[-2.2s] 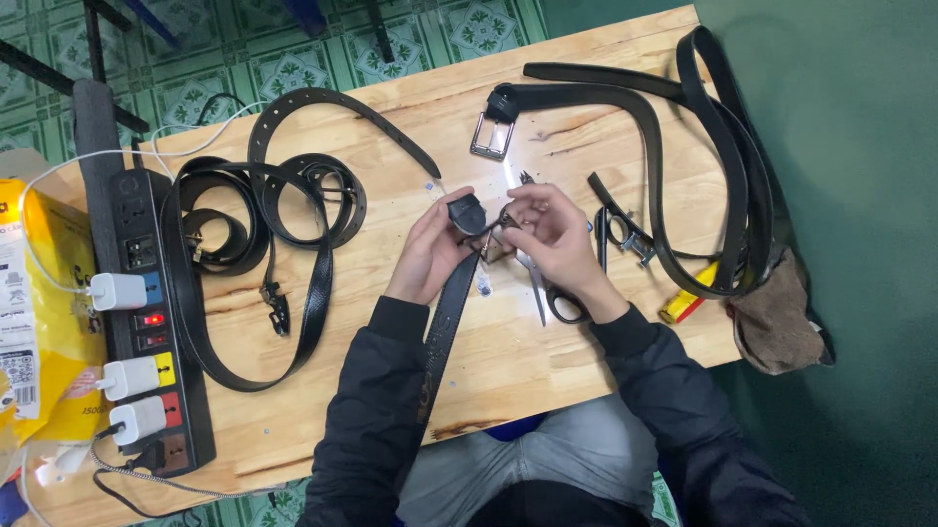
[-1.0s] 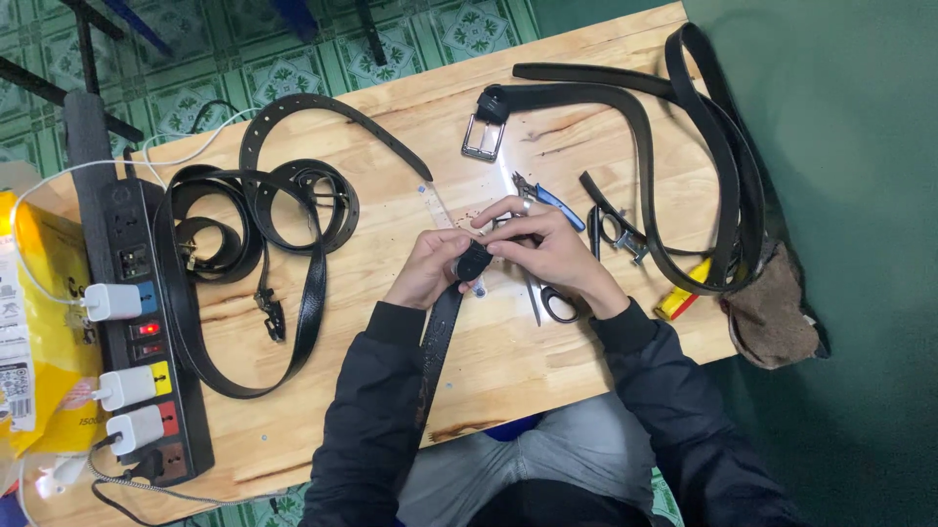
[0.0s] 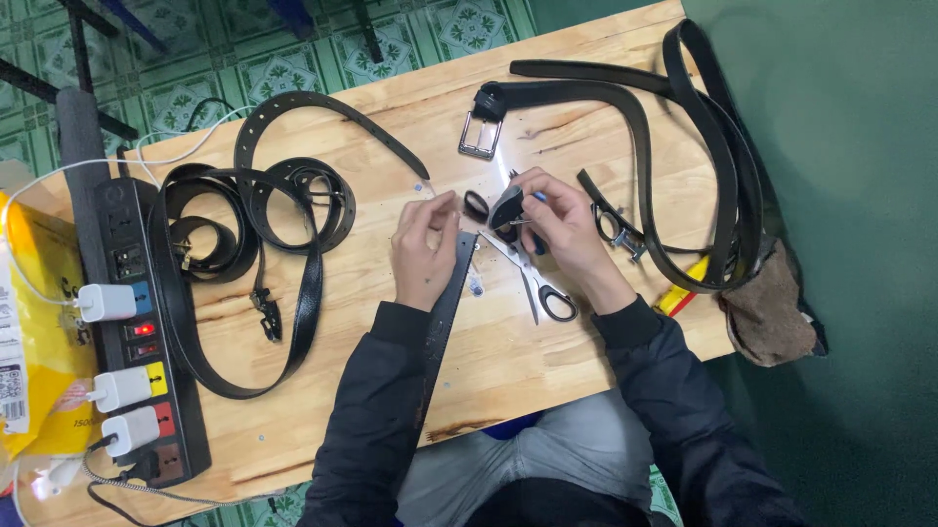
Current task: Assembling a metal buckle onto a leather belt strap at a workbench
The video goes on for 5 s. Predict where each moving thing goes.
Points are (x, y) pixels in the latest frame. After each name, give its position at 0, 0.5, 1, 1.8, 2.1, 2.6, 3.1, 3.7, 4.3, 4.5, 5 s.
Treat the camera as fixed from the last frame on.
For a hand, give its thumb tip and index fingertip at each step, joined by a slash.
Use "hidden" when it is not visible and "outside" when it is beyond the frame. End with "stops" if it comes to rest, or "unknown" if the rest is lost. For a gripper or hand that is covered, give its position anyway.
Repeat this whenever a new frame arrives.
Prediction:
metal buckle with black leather tab: (509, 211) (487, 232) (484, 226) (491, 219) (488, 211) (501, 200) (496, 210) (494, 210) (493, 215) (491, 222) (485, 226)
left hand: (453, 213)/(452, 195) (484, 249)/(468, 195) (456, 220)/(455, 197) (483, 235)/(480, 210) (478, 233)/(471, 206) (462, 234)/(465, 188) (467, 221)/(473, 204) (477, 224)/(475, 207) (477, 230)/(473, 216) (471, 224)/(469, 209) (459, 220)/(456, 204)
right hand: (524, 197)/(520, 203) (498, 221)/(493, 219) (520, 230)/(502, 206) (504, 217)/(502, 189) (494, 223)/(489, 223) (540, 179)/(508, 204) (527, 192)/(497, 208) (517, 197)/(504, 211) (508, 204)/(490, 211) (509, 206)/(492, 208) (505, 214)/(498, 194)

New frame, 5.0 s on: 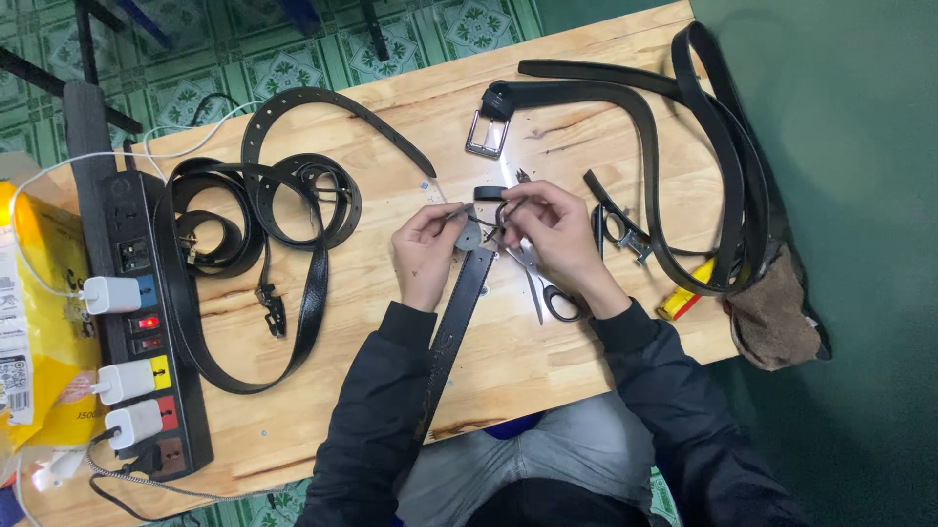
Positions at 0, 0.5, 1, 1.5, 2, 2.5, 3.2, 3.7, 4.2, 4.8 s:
left hand: (464, 217)/(461, 201) (471, 224)/(476, 208) (477, 219)/(478, 204) (481, 227)/(463, 198) (484, 232)/(471, 197) (489, 249)/(476, 198) (482, 239)/(472, 197) (471, 225)/(478, 212) (488, 237)/(486, 212) (499, 251)/(488, 209)
right hand: (510, 212)/(503, 192) (498, 218)/(501, 202) (492, 223)/(497, 210) (494, 221)/(499, 213) (496, 223)/(504, 202) (496, 225)/(503, 199) (495, 224)/(499, 189) (498, 215)/(505, 188) stops

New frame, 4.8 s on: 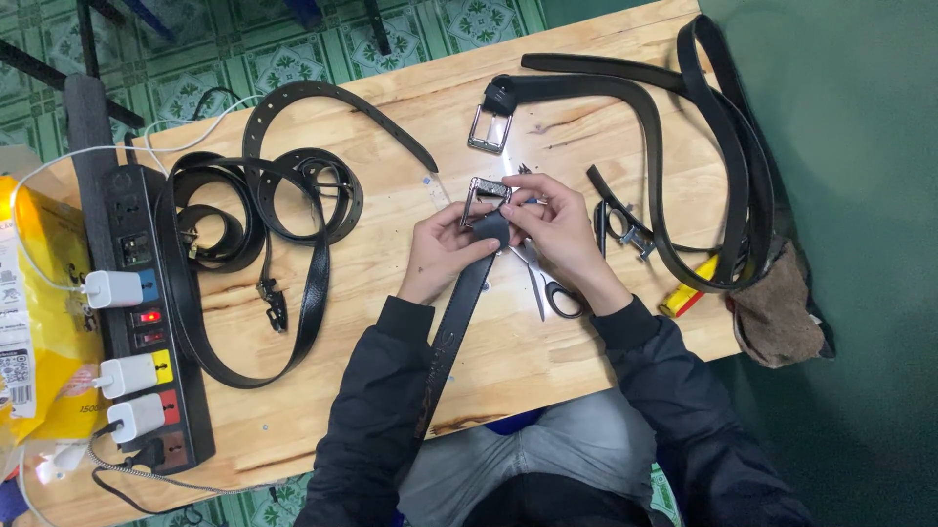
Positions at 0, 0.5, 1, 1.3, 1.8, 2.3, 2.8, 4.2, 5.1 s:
left hand: (502, 246)/(491, 204) (494, 234)/(478, 185) (487, 223)/(481, 196) (480, 212)/(485, 202) (492, 231)/(487, 211) (490, 229)/(483, 212) (482, 239)/(481, 221) (475, 246)/(471, 218) (459, 225)/(457, 208)
right hand: (504, 209)/(505, 179) (505, 207)/(507, 178) (501, 211)/(504, 181) (500, 212)/(504, 180) (501, 211)/(504, 179) (499, 214)/(501, 184) (489, 219)/(488, 204) (526, 192)/(529, 198) (529, 195)/(533, 186)

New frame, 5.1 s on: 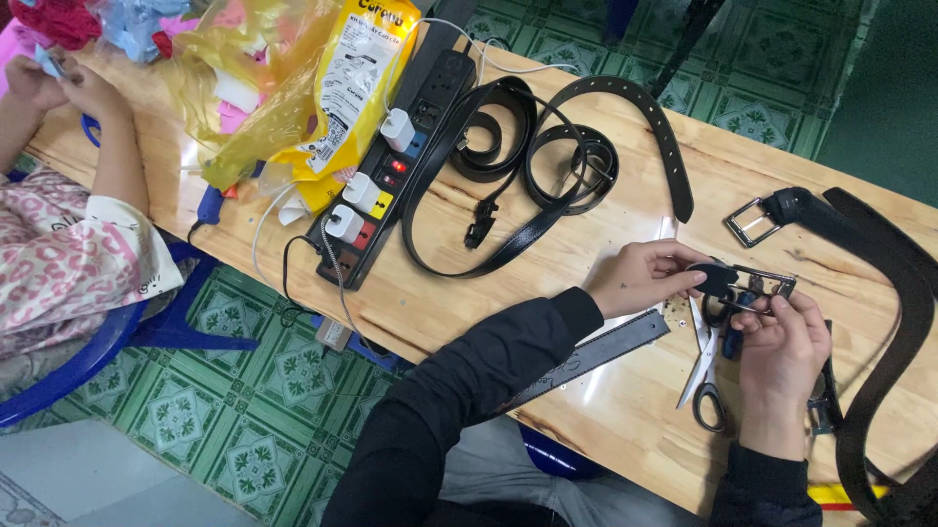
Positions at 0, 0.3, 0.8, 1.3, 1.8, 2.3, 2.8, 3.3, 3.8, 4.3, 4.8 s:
black leather belt strap with cut end: (586, 356) (586, 356) (586, 356) (586, 356) (586, 356) (586, 356) (586, 356) (586, 356) (586, 352) (632, 329) (621, 336)
metal buckle with black leather tab: (742, 287) (742, 287) (739, 284) (736, 281) (750, 290) (744, 288) (751, 289) (766, 291) (771, 296) (785, 292) (786, 293)
left hand: (701, 279)/(708, 264) (702, 279)/(709, 265) (706, 277)/(712, 257) (704, 266)/(709, 247) (713, 282)/(722, 263) (716, 300)/(742, 263) (716, 298)/(733, 269) (663, 365)/(648, 319) (657, 342)/(658, 329) (724, 309)/(721, 307) (724, 305)/(729, 303)
right hand: (774, 301)/(787, 297) (773, 300)/(789, 299) (774, 301)/(782, 295) (767, 295)/(766, 288) (738, 298)/(750, 278) (773, 291)/(772, 286) (733, 295)/(749, 280) (763, 291)/(769, 283) (774, 295)/(772, 286) (795, 293)/(789, 288) (800, 287)/(795, 279)

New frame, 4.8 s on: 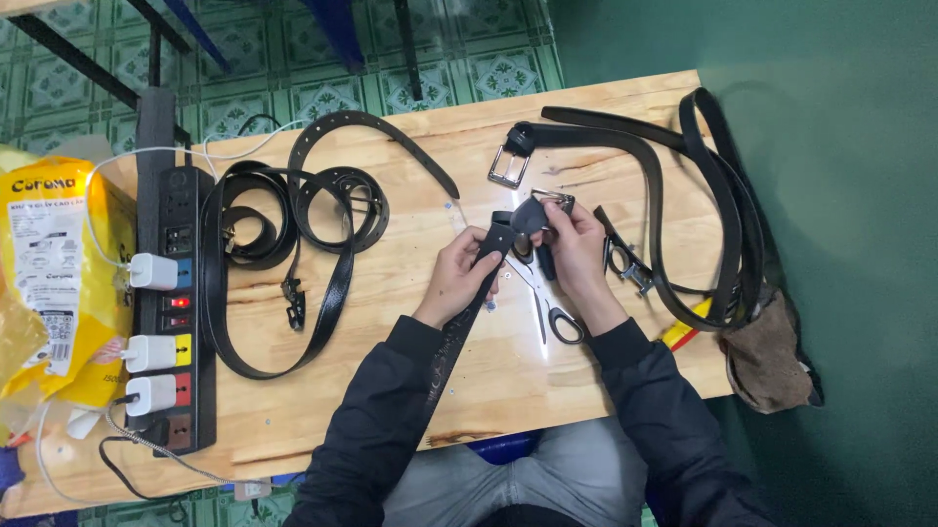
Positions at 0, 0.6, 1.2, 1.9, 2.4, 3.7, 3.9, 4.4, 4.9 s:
black leather belt strap with cut end: (459, 322) (456, 331) (458, 333) (452, 326) (469, 303) (467, 327) (467, 328) (460, 327) (459, 327)
metal buckle with black leather tab: (542, 212) (521, 222) (524, 225) (562, 202) (552, 215) (521, 235) (519, 235) (509, 234) (510, 236)
left hand: (501, 252)/(503, 248) (502, 253)/(501, 249) (505, 254)/(504, 251) (497, 248)/(499, 243) (517, 225)/(513, 208) (516, 243)/(509, 258) (512, 244)/(505, 258) (500, 250)/(495, 256) (494, 250)/(493, 258)
right hand: (546, 202)/(541, 198) (518, 226)/(525, 208) (525, 228)/(529, 211) (571, 201)/(590, 183) (558, 202)/(569, 195) (528, 219)/(526, 213) (526, 220)/(525, 213) (508, 252)/(516, 211) (509, 259)/(511, 217)

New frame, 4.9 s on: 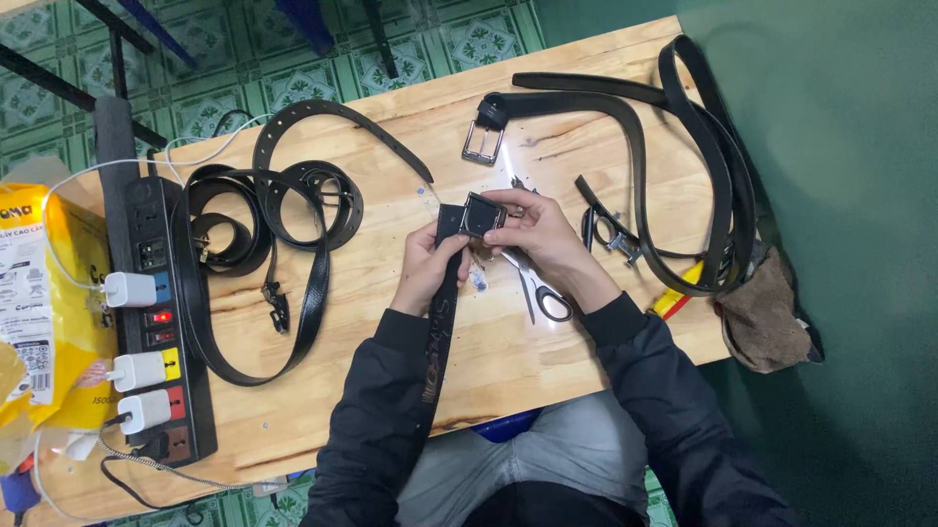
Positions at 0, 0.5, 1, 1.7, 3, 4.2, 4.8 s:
metal buckle with black leather tab: (482, 218) (479, 228) (474, 236) (479, 231) (485, 227) (497, 219) (490, 227)
left hand: (467, 234)/(467, 243) (460, 232)/(461, 243) (459, 225)/(457, 233) (454, 236)/(452, 243) (466, 230)/(463, 245) (475, 243)/(466, 207) (479, 243)/(467, 213)
right hand: (484, 242)/(482, 197) (483, 253)/(479, 208) (475, 268)/(467, 202) (495, 237)/(490, 195) (479, 237)/(485, 202) (490, 221)/(495, 195) (479, 234)/(479, 206)

